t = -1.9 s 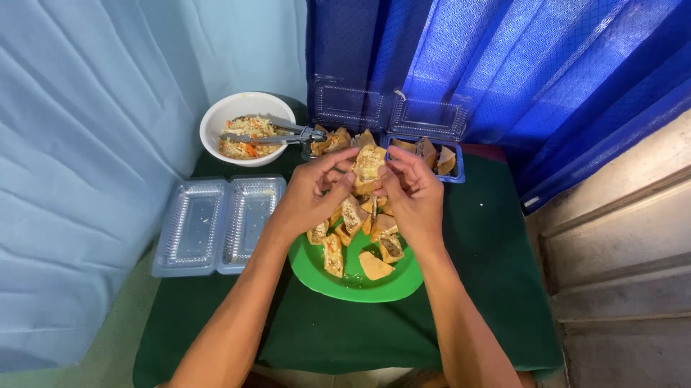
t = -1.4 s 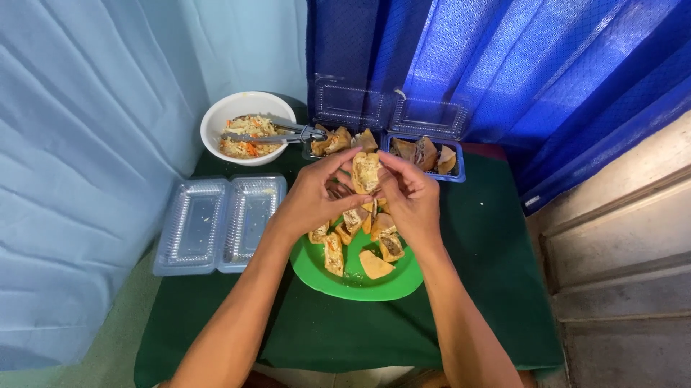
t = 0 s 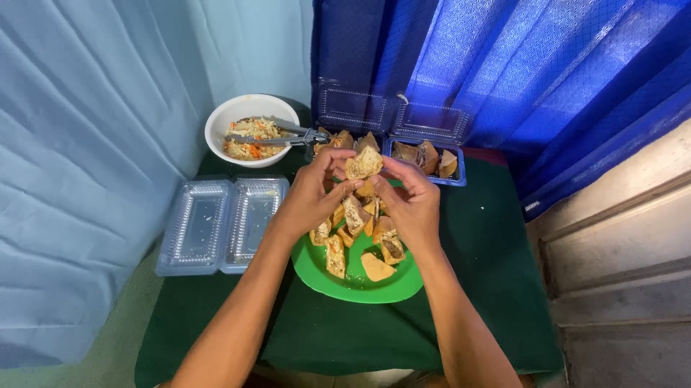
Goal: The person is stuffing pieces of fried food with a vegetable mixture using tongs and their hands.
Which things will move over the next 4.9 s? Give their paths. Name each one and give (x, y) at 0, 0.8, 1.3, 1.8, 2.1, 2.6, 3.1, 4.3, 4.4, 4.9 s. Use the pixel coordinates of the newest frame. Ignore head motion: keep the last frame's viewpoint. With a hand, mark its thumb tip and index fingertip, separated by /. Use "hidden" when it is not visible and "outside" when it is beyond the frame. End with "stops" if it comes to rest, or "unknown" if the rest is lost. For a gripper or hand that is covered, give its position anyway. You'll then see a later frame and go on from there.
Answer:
fried tofu piece: (364, 164) (358, 165) (354, 171) (355, 170) (357, 176) (353, 170) (357, 172) (365, 160) (367, 158) (356, 162)
left hand: (358, 183)/(352, 154) (353, 178)/(349, 151) (345, 186)/(345, 162) (352, 190)/(343, 163) (357, 197)/(343, 168) (344, 177)/(342, 153) (335, 169)/(341, 155) (341, 168)/(340, 139) (352, 185)/(345, 143) (353, 191)/(357, 166)
right hand: (372, 180)/(382, 160) (374, 177)/(376, 162) (359, 186)/(375, 154) (366, 187)/(377, 165) (369, 182)/(371, 171) (375, 180)/(378, 151) (367, 186)/(376, 158) (370, 182)/(379, 156) (369, 183)/(377, 159) (360, 190)/(357, 171)

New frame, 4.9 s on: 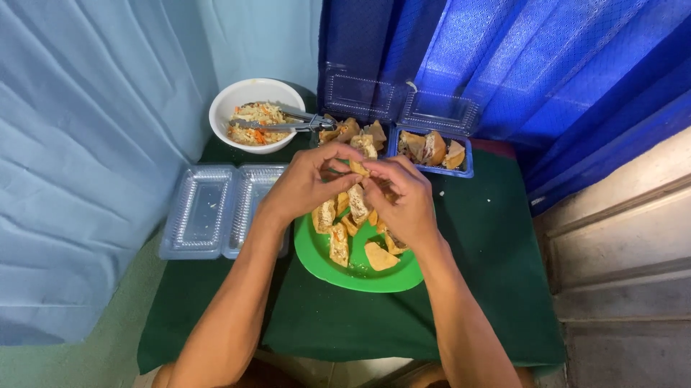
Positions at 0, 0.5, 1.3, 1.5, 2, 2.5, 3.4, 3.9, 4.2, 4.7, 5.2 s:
fried tofu piece: (362, 152) (362, 156) (358, 154) (357, 156) (355, 155) (337, 210) (330, 221) stops
left hand: (358, 182)/(363, 157) (356, 184)/(354, 172) (355, 181)/(353, 131) (353, 181)/(351, 135) (355, 183)/(348, 135) (346, 228)/(320, 194) (339, 235)/(315, 214) (338, 233)/(313, 214) stops
right hand: (365, 180)/(362, 162) (364, 181)/(364, 175) (377, 172)/(371, 165) (376, 171)/(374, 169) (387, 167)/(388, 175) (378, 206)/(376, 192) (416, 204)/(418, 195) (413, 207)/(414, 197) (418, 206)/(419, 197) (424, 207)/(428, 197) (418, 205)/(420, 195)

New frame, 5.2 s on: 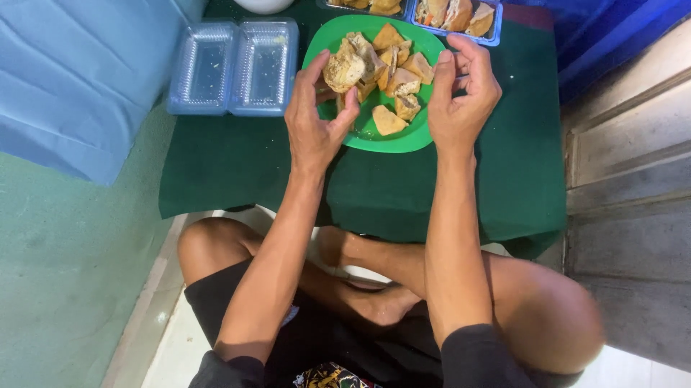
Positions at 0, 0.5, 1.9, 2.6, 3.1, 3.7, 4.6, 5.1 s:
fried tofu piece: (343, 71) (342, 67) (334, 69) (335, 71) (311, 26) outside outside outside
left hand: (353, 93)/(325, 54) (352, 85)/(322, 47) (347, 87)/(312, 50) (347, 89)/(313, 54) (329, 51)/(286, 6) outside outside outside
right hand: (445, 56)/(449, 39) (425, 59)/(430, 89) (367, 47)/(384, 66) (388, 44)/(400, 74) (396, 38)/(408, 70) outside/(404, 30) outside outside

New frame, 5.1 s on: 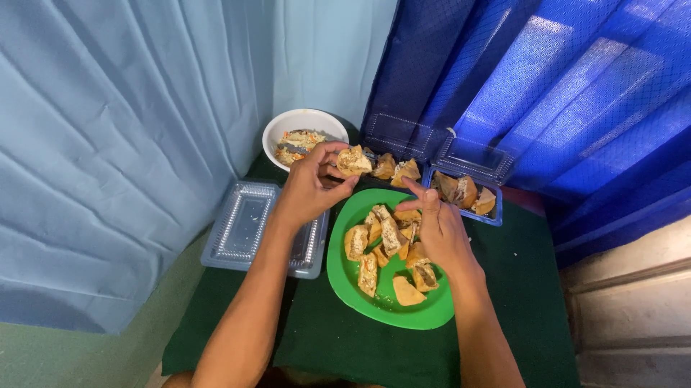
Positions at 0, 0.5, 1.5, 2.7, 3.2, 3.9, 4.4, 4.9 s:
fried tofu piece: (353, 162) (313, 141) (266, 131) (274, 132) (274, 132) (273, 133) (275, 129) (267, 128)
metal tongs: (297, 149) (297, 149) (321, 144) (323, 144) (342, 146) (348, 151) (330, 155) (322, 161)
left hand: (357, 182)/(346, 147) (325, 156)/(308, 127) (274, 134)/(257, 122) (285, 143)/(263, 120) (284, 142)/(262, 121) (284, 141)/(262, 121) (287, 139)/(265, 114) (279, 138)/(256, 115)
right hand: (437, 188)/(403, 177) (455, 181)/(406, 187) (340, 153)/(353, 142) (333, 142)/(357, 136) (340, 148)/(363, 137) (353, 156)/(370, 147) (344, 160)/(362, 149) (329, 165)/(345, 152)

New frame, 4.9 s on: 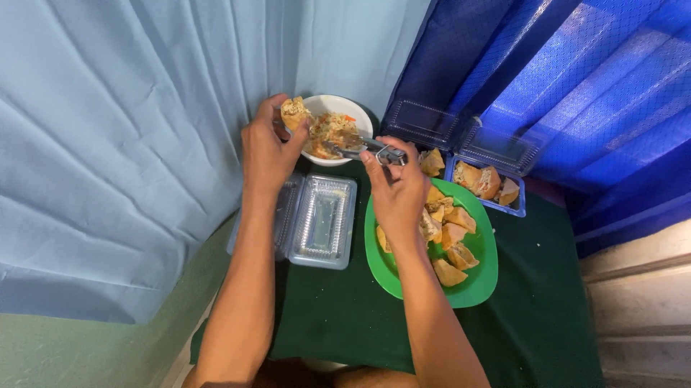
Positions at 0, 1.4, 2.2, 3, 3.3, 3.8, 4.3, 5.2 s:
fried tofu piece: (295, 113) (292, 127) (308, 140) (300, 119) (300, 117) (290, 119) stops
metal tongs: (367, 149) (365, 139) (357, 140) (367, 134) (354, 135) (345, 114) (367, 124) (365, 123)
left hand: (306, 124)/(283, 98) (302, 127)/(288, 124) (317, 151)/(304, 140) (303, 137)/(292, 108) (303, 140)/(291, 105) (298, 136)/(280, 104) (301, 137)/(282, 110) (303, 133)/(283, 106)
right hand: (363, 154)/(379, 141) (372, 140)/(386, 131) (355, 144)/(363, 133) (361, 130)/(375, 121) (343, 131)/(355, 123) (345, 106)/(360, 102) (357, 111)/(379, 119) (371, 106)/(373, 127)

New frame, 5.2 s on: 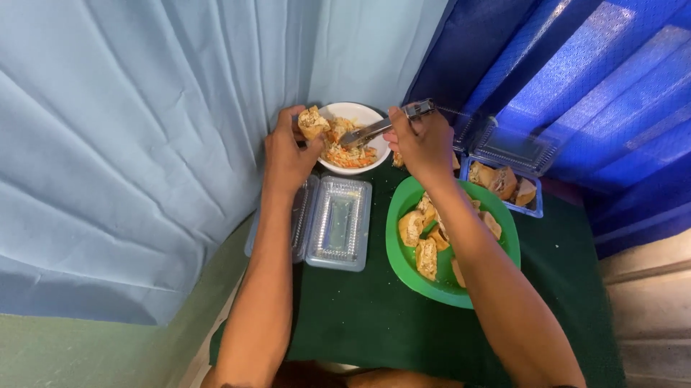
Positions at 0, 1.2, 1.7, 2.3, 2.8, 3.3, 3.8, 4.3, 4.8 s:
fried tofu piece: (312, 123) (315, 130) (327, 132) (321, 136) (316, 130) (319, 127) (322, 137) (326, 141) (319, 131)
metal tongs: (383, 125) (380, 147) (400, 159) (409, 161) (407, 164) (389, 162) (403, 159) (396, 154) (400, 160)
left hand: (320, 136)/(301, 110) (323, 143)/(306, 117) (331, 150)/(318, 121) (332, 150)/(327, 123) (335, 144)/(318, 126) (321, 136)/(309, 111) (322, 153)/(315, 128) (335, 156)/(326, 132) (325, 144)/(312, 122)
right hand: (390, 109)/(390, 129) (380, 147)/(385, 144) (404, 162)/(412, 154) (413, 165)/(420, 159) (414, 168)/(423, 162) (394, 168)/(404, 159) (417, 162)/(421, 157) (423, 161)/(426, 154) (410, 162)/(420, 156)

